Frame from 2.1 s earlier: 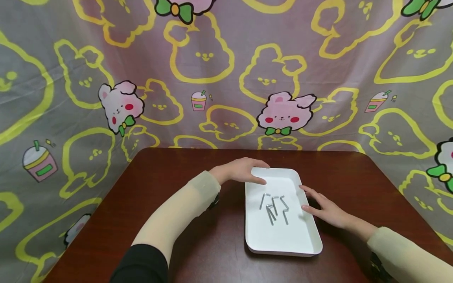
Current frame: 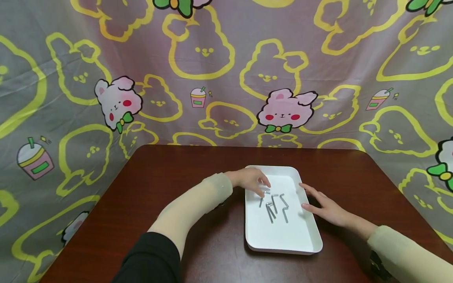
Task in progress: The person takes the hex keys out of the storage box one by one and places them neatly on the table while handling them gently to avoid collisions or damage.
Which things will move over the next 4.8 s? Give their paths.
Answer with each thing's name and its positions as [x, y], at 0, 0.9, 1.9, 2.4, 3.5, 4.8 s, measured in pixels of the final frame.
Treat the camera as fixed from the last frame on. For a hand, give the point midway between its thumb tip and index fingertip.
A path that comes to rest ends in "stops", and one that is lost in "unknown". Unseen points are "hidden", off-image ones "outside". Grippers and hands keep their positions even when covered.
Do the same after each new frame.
silver L-shaped hex key: [262, 200] [261, 201] [257, 201] [259, 202] [251, 194] [211, 183]
left hand: [267, 193] [267, 195] [266, 196] [266, 194] [258, 186] [215, 173]

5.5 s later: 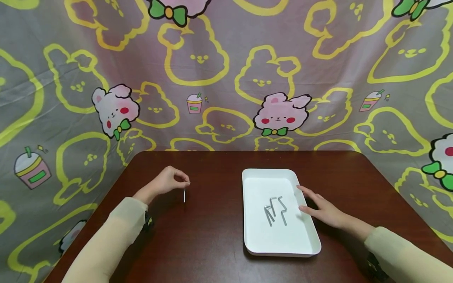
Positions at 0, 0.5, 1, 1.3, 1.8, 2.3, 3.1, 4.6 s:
left hand: [188, 186] [185, 190] [188, 194] [189, 194] [189, 195] [189, 195] [192, 192] [230, 183]

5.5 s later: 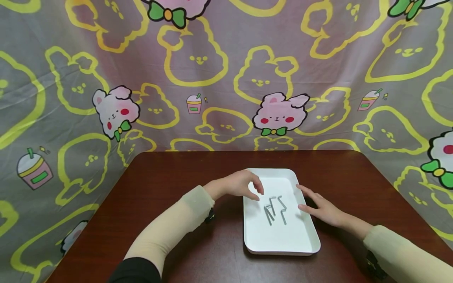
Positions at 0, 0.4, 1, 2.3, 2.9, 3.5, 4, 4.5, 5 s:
left hand: [260, 198] [266, 209] [265, 211] [264, 211] [263, 211] stops

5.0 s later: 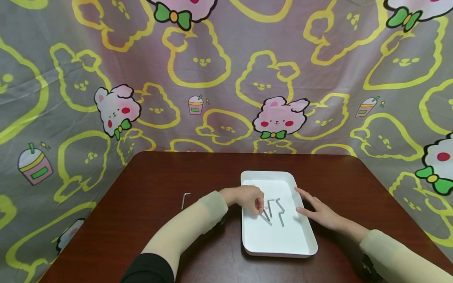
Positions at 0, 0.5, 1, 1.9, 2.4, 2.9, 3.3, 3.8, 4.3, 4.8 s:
silver L-shaped hex key: [265, 219] [265, 219] [263, 220] [259, 202] [242, 193] [233, 195] [227, 198] [219, 200] [212, 202] [208, 201]
left hand: [258, 212] [259, 213] [258, 212] [250, 197] [235, 191] [226, 192] [219, 196] [212, 198] [206, 202] [201, 199]

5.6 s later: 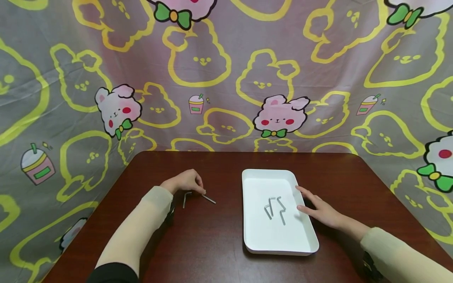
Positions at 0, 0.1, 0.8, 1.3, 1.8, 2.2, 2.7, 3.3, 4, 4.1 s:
silver L-shaped hex key: [208, 199] [208, 199] [197, 200] [197, 200] [198, 199] [198, 199] [198, 199] hidden hidden hidden
left hand: [202, 193] [203, 194] [202, 194] [202, 194] [205, 192] [213, 188] [231, 180] [257, 186] [265, 205] [266, 207]

